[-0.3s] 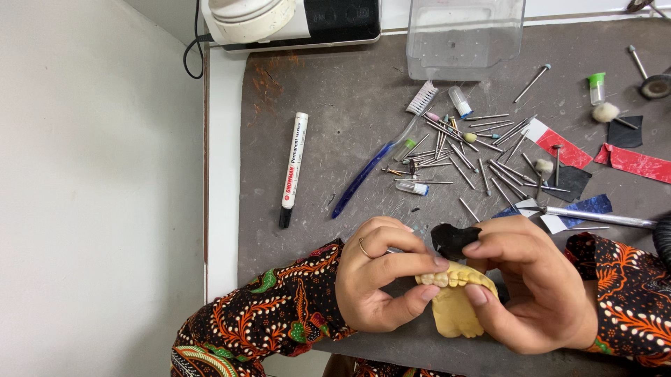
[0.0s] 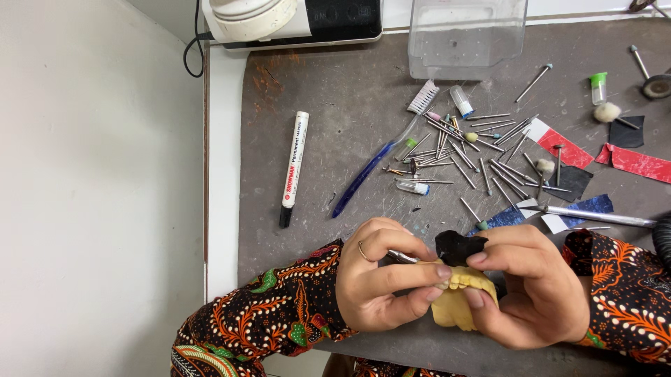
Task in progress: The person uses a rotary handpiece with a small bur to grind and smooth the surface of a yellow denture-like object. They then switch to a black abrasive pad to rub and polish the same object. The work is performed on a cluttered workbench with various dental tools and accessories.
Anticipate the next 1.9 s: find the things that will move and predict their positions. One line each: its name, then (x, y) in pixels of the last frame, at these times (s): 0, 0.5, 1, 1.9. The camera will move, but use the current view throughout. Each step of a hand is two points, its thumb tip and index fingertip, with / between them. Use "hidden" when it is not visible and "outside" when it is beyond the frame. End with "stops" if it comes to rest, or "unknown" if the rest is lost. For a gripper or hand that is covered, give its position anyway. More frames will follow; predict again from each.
yellow dental model: (457, 294) (456, 289) (450, 274) (450, 290)
black abrasive pad: (458, 247) (462, 250) (473, 266) hidden
left hand: (437, 292)/(439, 274) (439, 291)/(439, 270) (436, 295)/(437, 243) (449, 308)/(447, 272)
right hand: (469, 288)/(485, 255) (467, 284)/(488, 256) (457, 286)/(492, 275) (473, 302)/(508, 303)

